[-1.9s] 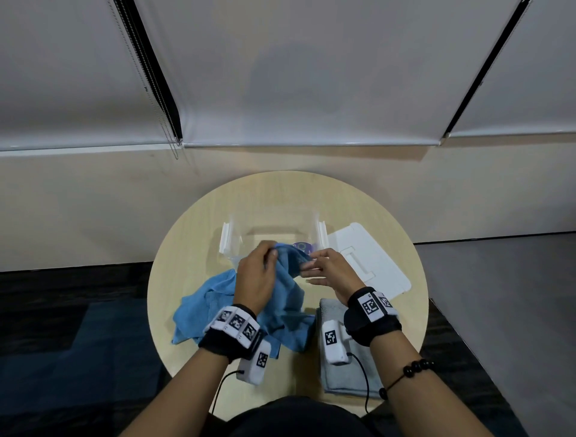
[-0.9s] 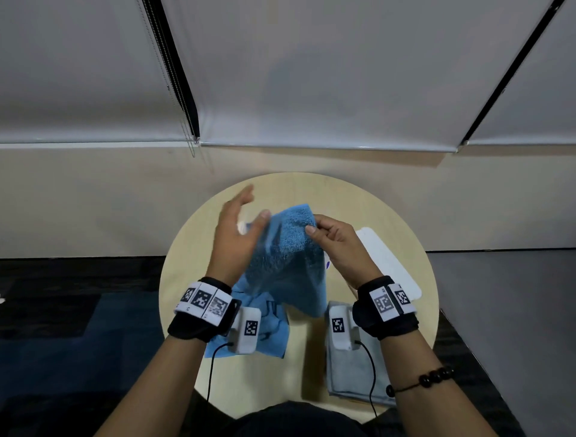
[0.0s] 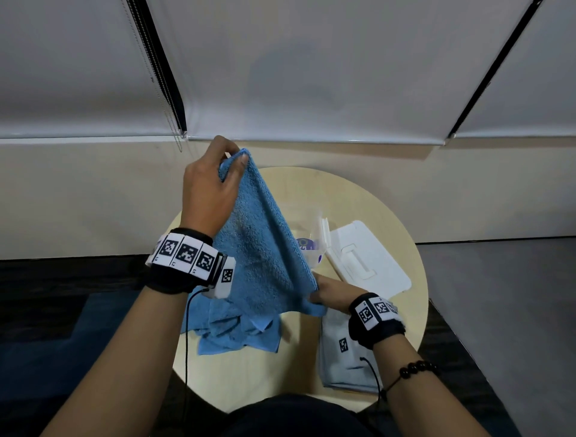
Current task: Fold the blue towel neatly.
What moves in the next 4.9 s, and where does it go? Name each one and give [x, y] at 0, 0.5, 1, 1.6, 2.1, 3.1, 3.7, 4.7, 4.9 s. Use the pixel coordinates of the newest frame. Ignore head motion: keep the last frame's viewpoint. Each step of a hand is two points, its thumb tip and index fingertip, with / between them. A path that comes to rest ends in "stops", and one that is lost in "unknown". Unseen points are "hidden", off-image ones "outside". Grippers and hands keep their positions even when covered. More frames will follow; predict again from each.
blue towel: [261, 248] [291, 263] [316, 243] [323, 244] [306, 247] [310, 297] [384, 288] [456, 363] [460, 367]
left hand: [242, 153]/[235, 159] [295, 263]/[295, 260] [302, 278]/[303, 268] [299, 269]/[305, 256] [277, 225]/[287, 222] [292, 238]/[289, 234] [287, 229]/[285, 238] [335, 323]/[328, 300] [337, 322]/[330, 298]
right hand: [311, 299]/[301, 287] [302, 273]/[289, 267] [314, 273]/[293, 260] [319, 266]/[300, 250] [319, 255]/[320, 252] [300, 258]/[299, 254] [364, 254]/[358, 250] [392, 334]/[397, 323] [391, 335]/[398, 321]

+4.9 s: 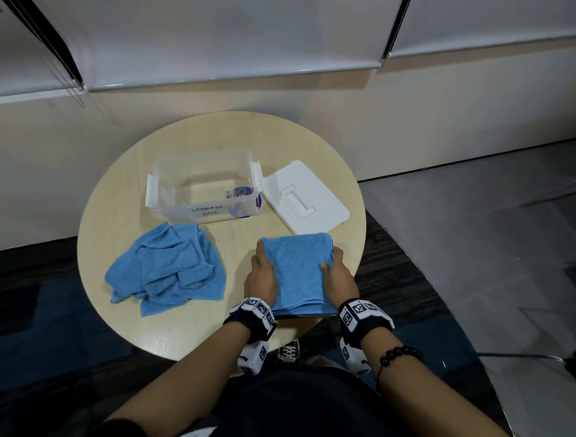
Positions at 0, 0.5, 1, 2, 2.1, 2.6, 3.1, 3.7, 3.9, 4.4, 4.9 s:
blue towel: [299, 271] [305, 266] [288, 262] [147, 260] stops
blue towel: [168, 266] [168, 266] [168, 266] [197, 266] [199, 264] [203, 263] [197, 228] [194, 202] [191, 201] [179, 194] [213, 203]
left hand: [271, 261]/[262, 239] [298, 309]/[283, 254] [296, 302]/[283, 253] [147, 254]/[155, 236] [142, 256]/[152, 238] [156, 248]/[160, 245] [159, 176]/[159, 170] [74, 87]/[71, 98] [97, 91]/[95, 97] [78, 68]/[79, 67] [110, 110]/[112, 114]
right hand: [323, 263]/[330, 249] [301, 254]/[307, 235] [299, 256]/[306, 238] [215, 259]/[209, 263] [210, 261]/[203, 266] [215, 263]/[206, 266] [174, 204]/[172, 197] [170, 178]/[173, 185] [178, 196]/[184, 190] [190, 201]/[187, 209] [204, 201]/[203, 190]

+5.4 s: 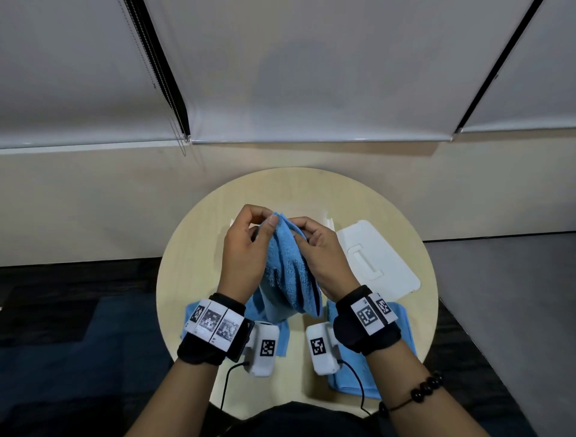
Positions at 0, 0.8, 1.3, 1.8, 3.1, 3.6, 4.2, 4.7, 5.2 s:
blue towel: [288, 266] [265, 227] [269, 233] [282, 259] [291, 263] [302, 251] [303, 246] [280, 242] [309, 274]
left hand: [276, 216]/[275, 221] [224, 172]/[223, 176] [194, 178]/[191, 181] [245, 192]/[245, 185] [297, 242]/[295, 243] [297, 265]/[299, 263] [285, 250]/[298, 245] [241, 214]/[247, 204] [296, 253]/[286, 243]
right hand: [285, 230]/[279, 227] [301, 232]/[287, 218] [314, 189]/[299, 186] [297, 217]/[281, 225] [305, 271]/[291, 258] [308, 264]/[289, 249] [314, 264]/[296, 247] [315, 244]/[311, 231] [304, 252]/[299, 247]

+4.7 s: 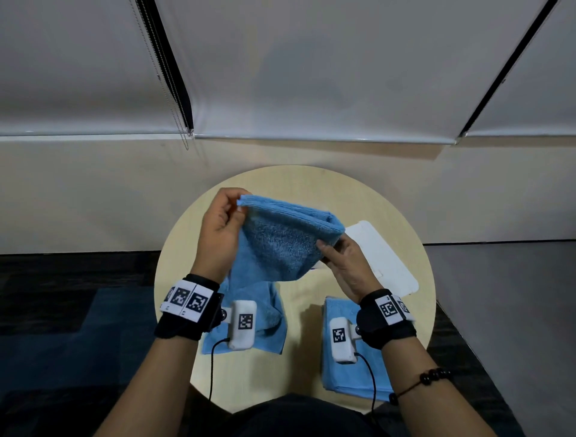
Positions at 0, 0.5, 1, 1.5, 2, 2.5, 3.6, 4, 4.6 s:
blue towel: [281, 239] [307, 277] [311, 261] [376, 316] [395, 348] [406, 352] [401, 353] [373, 351] [373, 351]
blue towel: [261, 315] [261, 315] [261, 315] [261, 315] [261, 315] [261, 315] [261, 315] [251, 307] [265, 305]
left hand: [242, 210]/[248, 200] [297, 251]/[286, 241] [276, 222]/[276, 223] [315, 275]/[314, 257] [345, 326]/[331, 296] [350, 339]/[323, 309] [367, 364]/[351, 311] [269, 318]/[280, 299] [266, 278]/[259, 279]
right hand: [315, 242]/[312, 229] [305, 251]/[299, 245] [332, 251]/[333, 256] [396, 266]/[393, 279] [395, 326]/[400, 333] [404, 339]/[409, 347] [371, 325]/[373, 307] [316, 315]/[307, 307] [279, 280]/[280, 257]

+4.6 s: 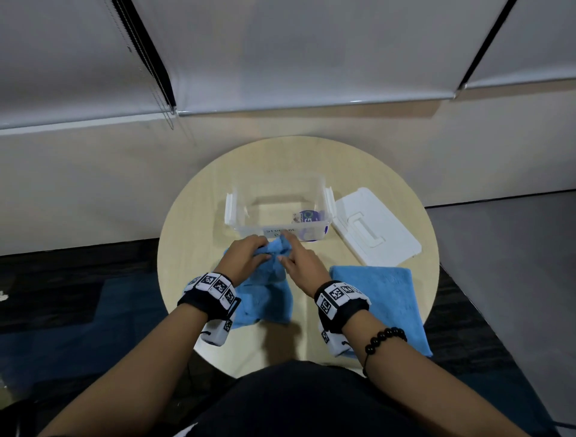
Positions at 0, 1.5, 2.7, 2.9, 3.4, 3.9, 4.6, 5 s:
blue towel: [268, 279] [274, 251] [293, 253] [294, 253] [268, 212] [283, 206] [295, 257] [280, 233]
left hand: [267, 254]/[261, 255] [250, 206]/[254, 207] [296, 220]/[298, 214] [293, 216]/[291, 216] [237, 154]/[232, 154] [215, 156]/[211, 151] [294, 194]/[294, 189] [246, 145]/[245, 147]
right hand: [281, 254]/[280, 231] [331, 214]/[332, 215] [299, 226]/[295, 229] [300, 229]/[296, 231] [303, 210]/[299, 200] [327, 159]/[313, 158] [296, 205]/[287, 212] [307, 229]/[305, 237]

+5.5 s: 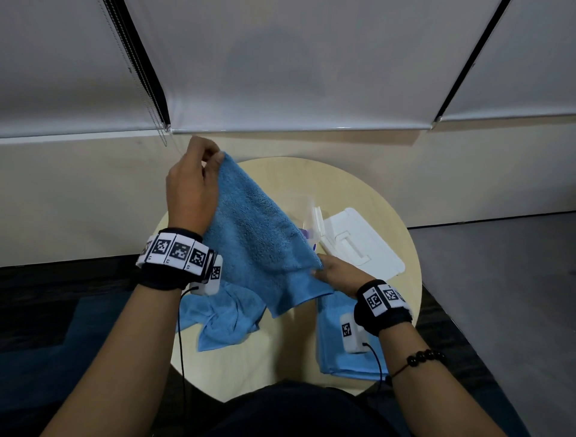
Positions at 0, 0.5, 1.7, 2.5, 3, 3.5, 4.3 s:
blue towel: [259, 239] [288, 255] [270, 242] [263, 250] [306, 273] [314, 250] [366, 323]
left hand: [219, 152]/[217, 154] [290, 256]/[291, 254] [251, 208]/[256, 207] [221, 215]/[222, 200] [287, 235]/[285, 229] [282, 218]/[277, 224] [325, 285]/[320, 294]
right hand: [315, 272]/[305, 269] [297, 270]/[276, 256] [297, 247]/[294, 237] [298, 244]/[291, 234] [296, 254]/[296, 255] [357, 236]/[357, 235] [394, 292]/[398, 302]

